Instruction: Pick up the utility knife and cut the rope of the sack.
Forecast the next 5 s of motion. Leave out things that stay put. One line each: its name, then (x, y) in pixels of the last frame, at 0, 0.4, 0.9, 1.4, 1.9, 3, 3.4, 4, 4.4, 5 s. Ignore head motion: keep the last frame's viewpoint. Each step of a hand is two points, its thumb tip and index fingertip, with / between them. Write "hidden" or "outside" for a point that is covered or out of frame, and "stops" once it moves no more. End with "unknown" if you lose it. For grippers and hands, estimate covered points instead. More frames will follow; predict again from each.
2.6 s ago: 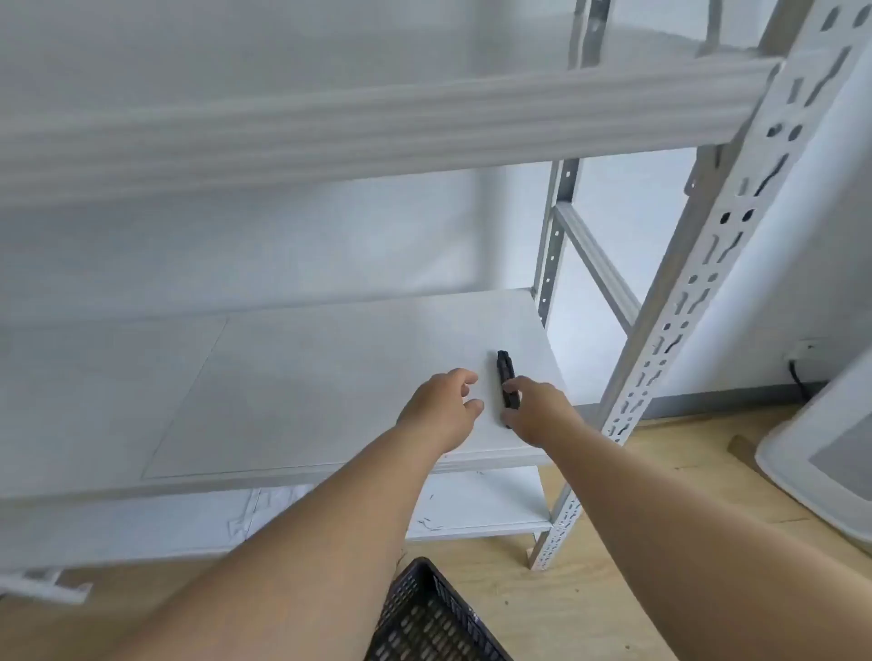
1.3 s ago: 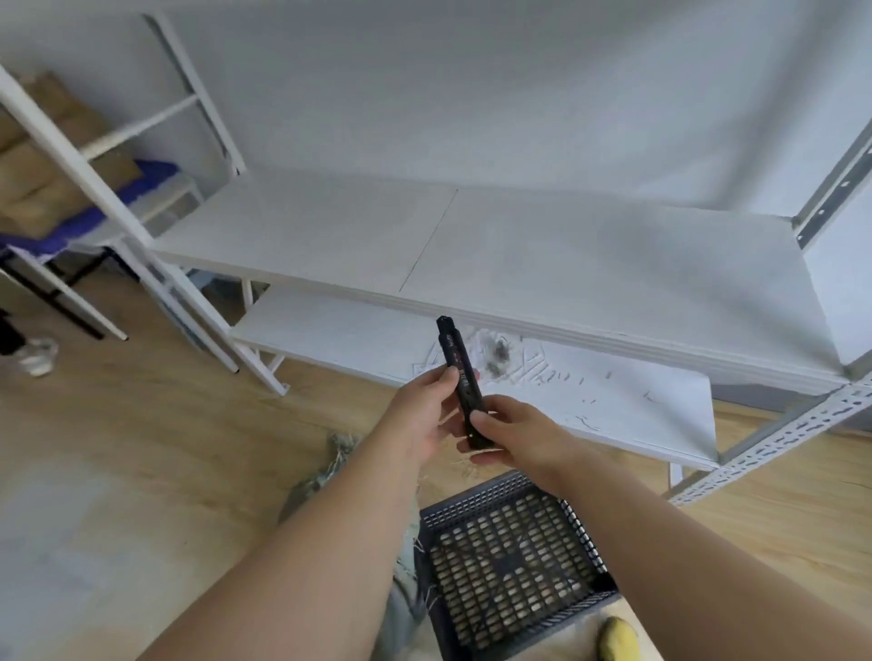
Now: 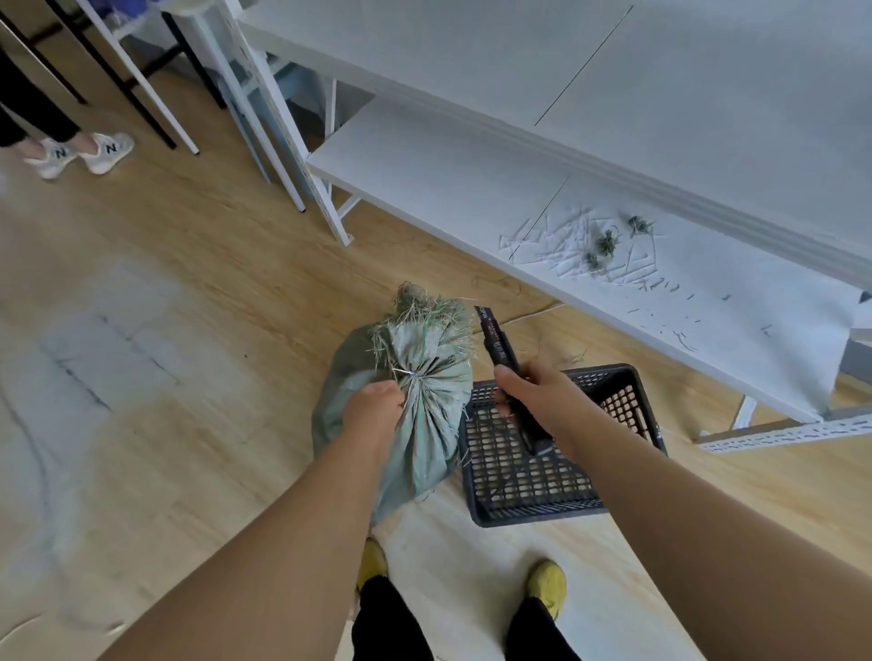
black utility knife: (514, 382) (453, 391) (445, 377) (432, 346) (414, 345) (413, 356) (413, 358) (412, 360) (415, 360) (424, 359)
thin white sack tie: (411, 372) (411, 372) (411, 372) (411, 372) (411, 372) (384, 371) (388, 371) stops
left hand: (398, 396)/(406, 389) (387, 381)/(397, 376) (410, 388)/(408, 370) (407, 372)/(404, 357) (402, 372)/(394, 341) (400, 375)/(393, 359) (398, 373)/(397, 364) (398, 371)/(397, 362) (405, 375)/(400, 366) (399, 369)/(399, 369)
right hand: (495, 368)/(498, 383) (432, 381)/(442, 390) (426, 383)/(439, 383) (417, 354)/(424, 351) (397, 348)/(398, 346) (400, 360)/(401, 360) (400, 363)/(398, 363) (400, 365)/(398, 364) (405, 365)/(405, 364) (407, 360)/(417, 358)

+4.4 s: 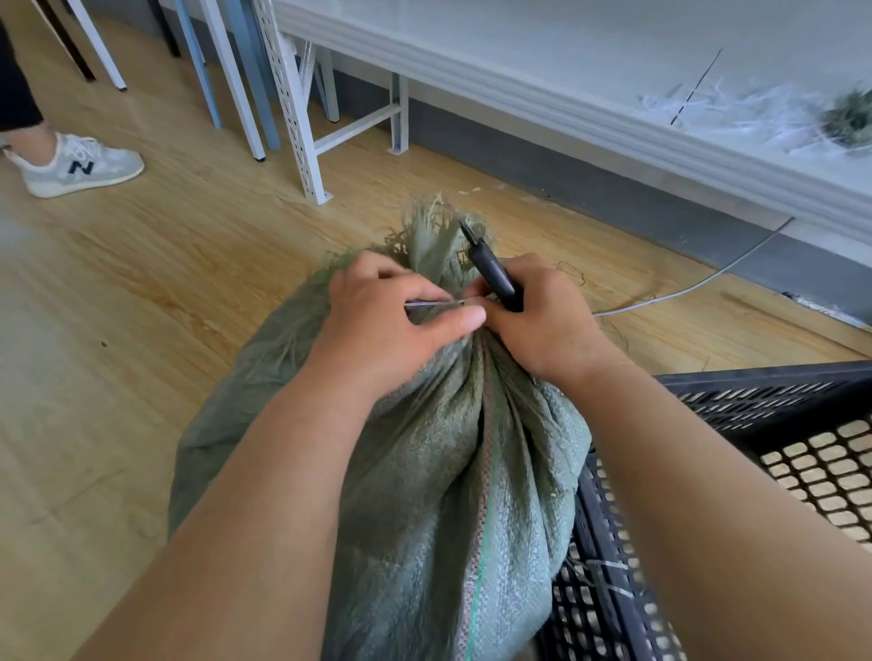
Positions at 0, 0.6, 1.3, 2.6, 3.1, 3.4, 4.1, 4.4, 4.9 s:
black utility knife: (499, 281) (535, 267) (491, 345) (470, 332) (471, 337) (475, 335) (482, 298) (513, 210) (794, 230)
thin white sack tie: (433, 304) (438, 306) (439, 302) (435, 302) (434, 295) (433, 291) (559, 241) (624, 215) (754, 164)
left hand: (476, 311)/(455, 298) (450, 305)/(452, 302) (450, 300)/(454, 297) (441, 299)/(447, 298) (441, 298)/(447, 298) (430, 286)/(435, 284) (361, 184)/(357, 176) (433, 182)/(437, 170) (695, 129)/(700, 128)
right hand: (467, 296)/(467, 294) (490, 262)/(507, 274) (479, 350)/(490, 342) (474, 350)/(479, 340) (471, 354)/(479, 344) (459, 333)/(479, 334) (448, 287)/(457, 272) (453, 204)/(469, 156) (738, 197)/(742, 201)

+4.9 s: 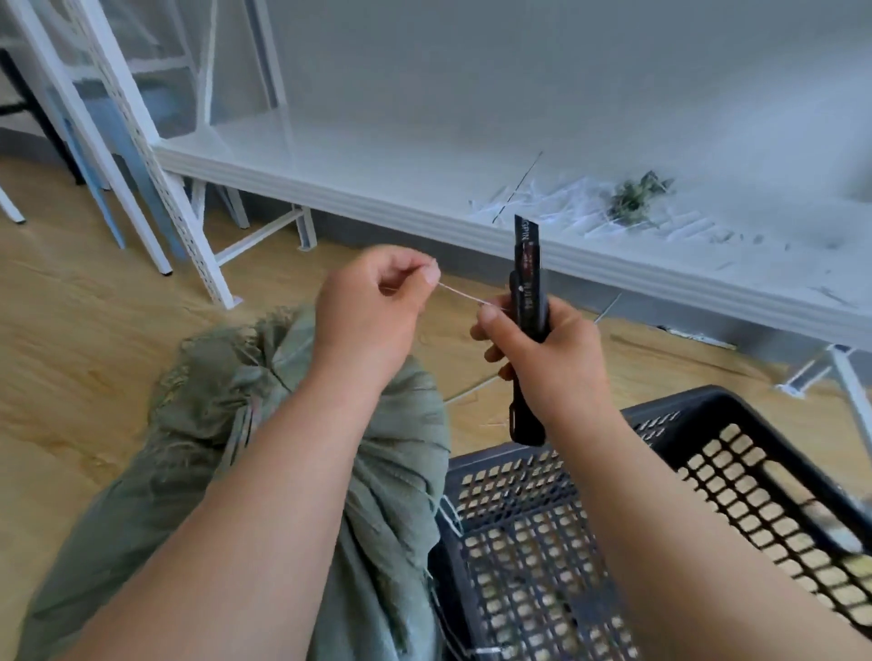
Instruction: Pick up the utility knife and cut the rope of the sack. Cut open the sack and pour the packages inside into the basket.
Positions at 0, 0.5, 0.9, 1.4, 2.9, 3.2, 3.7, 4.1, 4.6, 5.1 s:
black utility knife: (529, 327) (675, 249) (642, 259) (433, 392) (499, 409) (537, 457) (587, 474) (636, 480) (571, 498) (493, 412)
green woven sack: (259, 497) (259, 497) (259, 497) (305, 559) (390, 563) (419, 569) (430, 595) (435, 596) (420, 594) (412, 611)
left hand: (433, 264)/(437, 262) (606, 179)/(566, 156) (580, 251)/(553, 231) (281, 384)/(189, 419) (470, 528)/(469, 525) (420, 451)/(435, 393) (474, 498)/(488, 502) (495, 508)/(505, 495) (501, 517)/(510, 511) (490, 512)/(500, 509)
right hand: (484, 307)/(489, 309) (655, 222)/(651, 225) (616, 223)/(613, 235) (378, 393)/(389, 375) (466, 438)/(502, 428) (515, 489)/(549, 482) (552, 482)/(568, 485) (606, 513)/(627, 508) (580, 528)/(571, 499) (466, 417)/(476, 405)

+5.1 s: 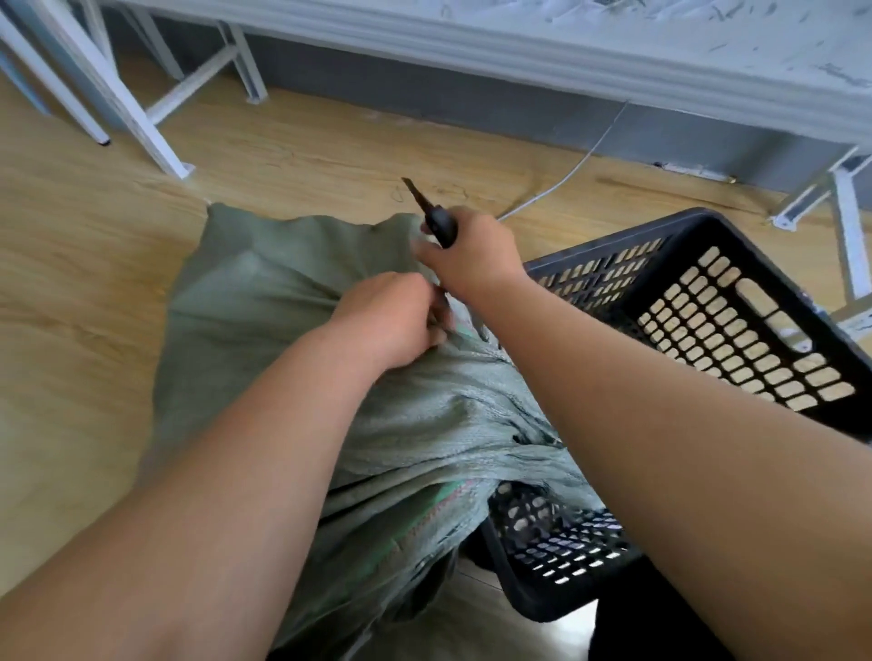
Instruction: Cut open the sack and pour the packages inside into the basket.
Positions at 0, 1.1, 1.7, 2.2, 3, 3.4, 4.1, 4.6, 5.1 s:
black utility knife: (446, 234) (282, 163) (311, 112) hidden hidden hidden hidden hidden hidden
green woven sack: (361, 402) (331, 369) (213, 270) hidden hidden hidden hidden hidden hidden
left hand: (441, 328)/(452, 325) (222, 225)/(231, 227) outside unknown
right hand: (415, 240)/(429, 231) (221, 161)/(273, 184) (281, 145)/(288, 156) unknown

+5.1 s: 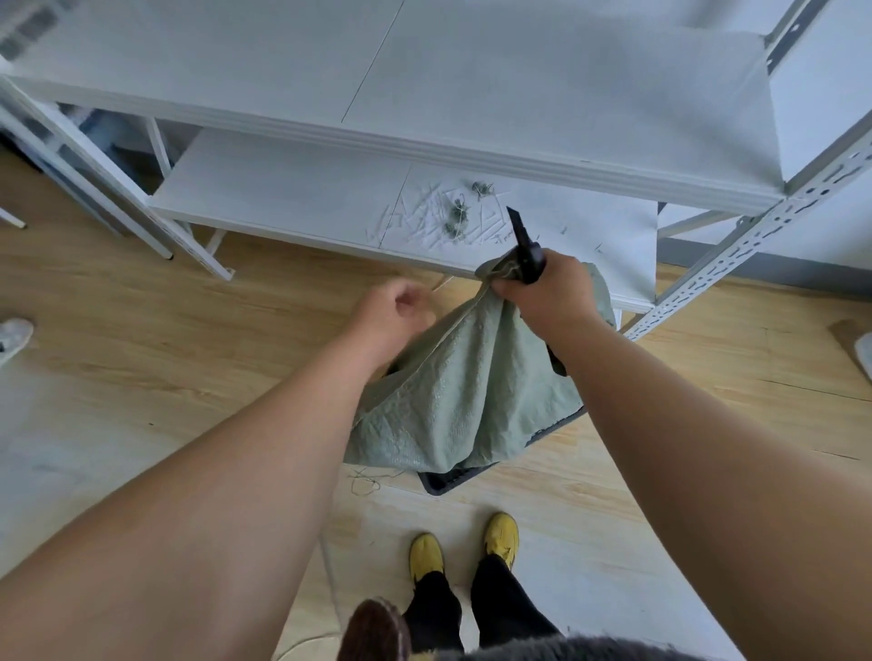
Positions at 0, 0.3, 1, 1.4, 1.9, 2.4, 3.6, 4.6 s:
black utility knife: (535, 279) (547, 280) (620, 217) (593, 230) (536, 266) (561, 257) (583, 248) (590, 273)
green woven sack: (470, 382) (479, 375) (507, 336) (494, 345) (470, 368) (480, 354) (491, 355) (524, 359)
left hand: (432, 315)/(434, 293) (418, 359)/(406, 372) (470, 263)/(454, 282) (462, 256)/(447, 276) (464, 266)/(466, 252) (431, 302)/(421, 303) (462, 285)/(456, 280) (480, 367)/(443, 326)
right hand: (496, 280)/(509, 277) (504, 273)/(518, 273) (584, 196)/(608, 204) (558, 216)/(576, 213) (498, 274)/(512, 264) (518, 258)/(535, 254) (555, 242)/(564, 236) (549, 288)/(567, 274)

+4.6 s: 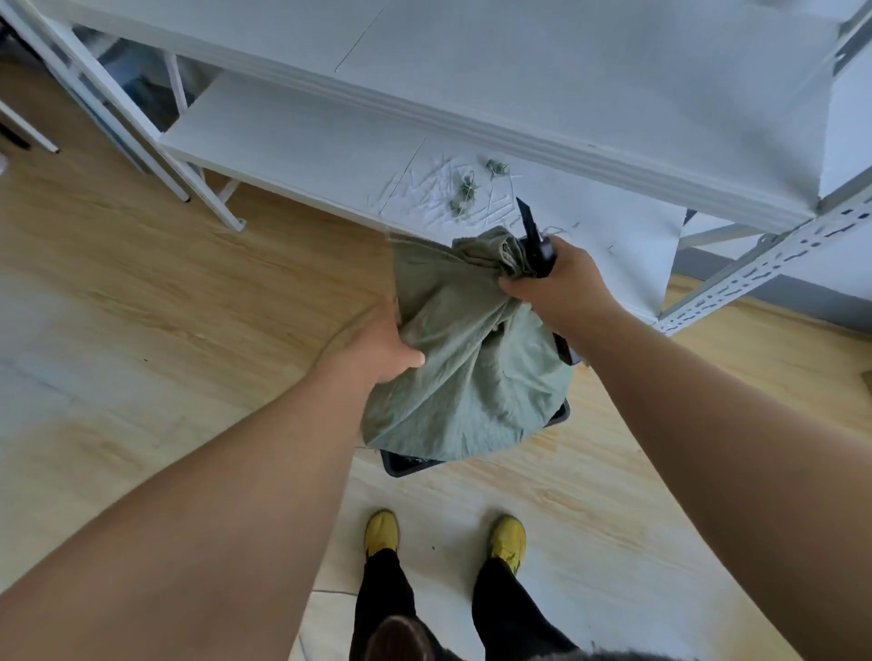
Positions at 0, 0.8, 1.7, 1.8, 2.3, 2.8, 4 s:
black utility knife: (545, 270) (597, 179) (583, 200) (586, 243) (543, 256) (520, 243) (518, 203)
green woven sack: (467, 354) (518, 311) (502, 306) (496, 310) (485, 294) (465, 290) (443, 251)
left hand: (424, 356)/(398, 305) (485, 289)/(480, 285) (468, 240)/(449, 238) (456, 236)/(437, 234) (481, 193)/(453, 192) (440, 183)/(421, 183) (460, 286)/(456, 286)
right hand: (500, 280)/(518, 266) (553, 167)/(563, 155) (518, 174)/(535, 160) (517, 230)/(541, 198) (494, 240)/(507, 240) (464, 225)/(484, 224) (450, 171)/(493, 189)

